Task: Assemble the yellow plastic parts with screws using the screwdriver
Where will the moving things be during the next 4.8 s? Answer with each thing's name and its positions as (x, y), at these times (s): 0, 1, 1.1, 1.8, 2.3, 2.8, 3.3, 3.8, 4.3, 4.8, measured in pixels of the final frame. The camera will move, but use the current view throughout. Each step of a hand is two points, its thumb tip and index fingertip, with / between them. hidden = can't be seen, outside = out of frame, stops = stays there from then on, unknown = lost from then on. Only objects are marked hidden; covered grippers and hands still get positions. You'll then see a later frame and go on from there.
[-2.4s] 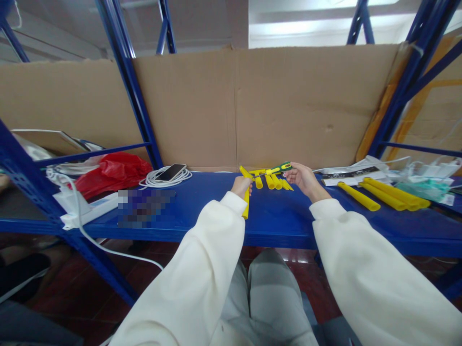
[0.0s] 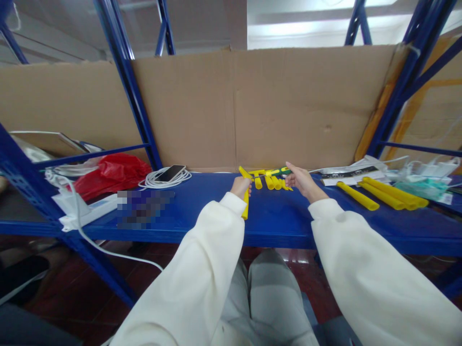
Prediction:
green and yellow screwdriver: (276, 173) (276, 171) (276, 171) (278, 174) (266, 191) (272, 191) stops
yellow T-shaped plastic scraper: (246, 196) (246, 196) (246, 196) (247, 196) (246, 194) (246, 175) (264, 189) stops
thin metal blade: hidden hidden hidden hidden (310, 183) hidden hidden hidden (267, 182) (266, 182)
left hand: (252, 182)/(251, 181) (253, 180)/(252, 180) (252, 182)/(252, 180) (252, 180)/(252, 180) (250, 179)/(252, 177) (249, 181)/(251, 166) (256, 195)/(267, 188) (255, 192)/(266, 184) (254, 190)/(263, 180) (254, 190)/(263, 180)
right hand: (284, 161)/(286, 170) (283, 165)/(282, 169) (283, 165)/(282, 169) (283, 164)/(284, 169) (271, 195)/(274, 190) (307, 187)/(303, 180) (301, 183)/(296, 181) unknown

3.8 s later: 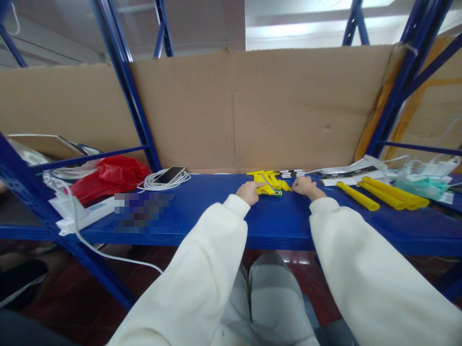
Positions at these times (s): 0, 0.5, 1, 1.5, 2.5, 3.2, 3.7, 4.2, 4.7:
yellow T-shaped plastic scraper: (263, 189) (262, 189) (261, 189) (261, 185) (257, 180) (257, 197) stops
left hand: (255, 194)/(266, 185) (254, 191)/(263, 181) (254, 191)/(263, 181) (255, 189)/(263, 178) (260, 184)/(264, 166) (269, 189)/(263, 173) stops

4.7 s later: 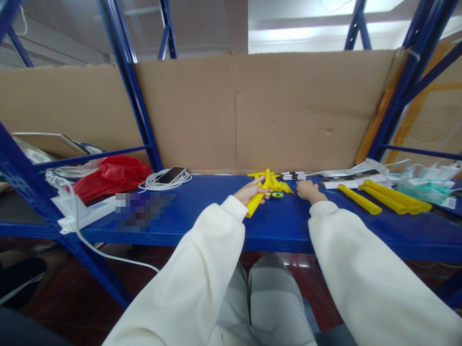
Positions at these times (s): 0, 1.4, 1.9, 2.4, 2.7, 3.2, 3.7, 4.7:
green and yellow screwdriver: (274, 195) (274, 195) (274, 195) (274, 195) (274, 195) (274, 195) (274, 195) (287, 173)
left hand: (267, 192)/(263, 175) (270, 193)/(267, 176) (271, 190)/(267, 175) (270, 189)/(268, 175) (270, 189)/(269, 175) (271, 189)/(271, 174) (264, 183)/(261, 171) (262, 187)/(261, 176)
right hand: (300, 189)/(297, 186) (273, 177)/(272, 181) (269, 175)/(271, 178) (268, 172)/(275, 175) (269, 173)/(275, 174) (270, 173)/(276, 175) (272, 184)/(278, 185) (291, 159)/(295, 166)

